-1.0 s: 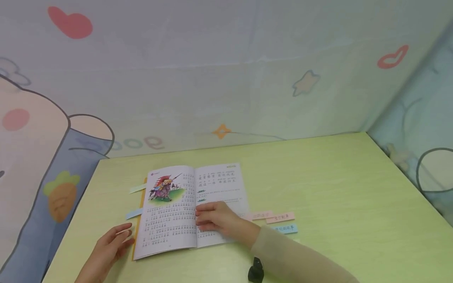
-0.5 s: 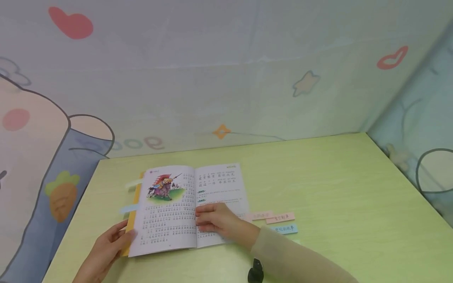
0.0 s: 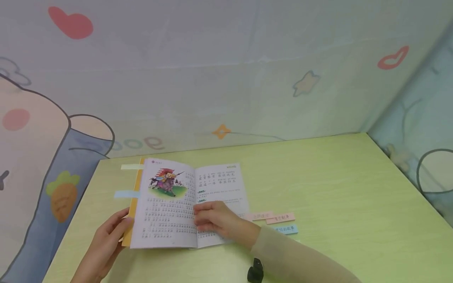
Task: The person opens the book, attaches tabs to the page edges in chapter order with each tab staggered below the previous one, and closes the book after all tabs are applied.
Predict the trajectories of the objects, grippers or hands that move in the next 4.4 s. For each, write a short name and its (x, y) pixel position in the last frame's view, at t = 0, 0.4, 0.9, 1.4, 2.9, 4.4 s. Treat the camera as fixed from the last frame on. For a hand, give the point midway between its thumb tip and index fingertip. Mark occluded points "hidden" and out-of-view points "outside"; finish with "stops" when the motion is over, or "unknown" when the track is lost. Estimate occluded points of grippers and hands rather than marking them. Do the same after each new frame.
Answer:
illustrated Chinese paperback book with tabs: (193, 206) (196, 204) (208, 202) (215, 203) (220, 203) hidden
left hand: (138, 207) (147, 196) (175, 189) (200, 195) (230, 214) unknown
right hand: (195, 208) (189, 204) (188, 194) (201, 184) (248, 202) unknown

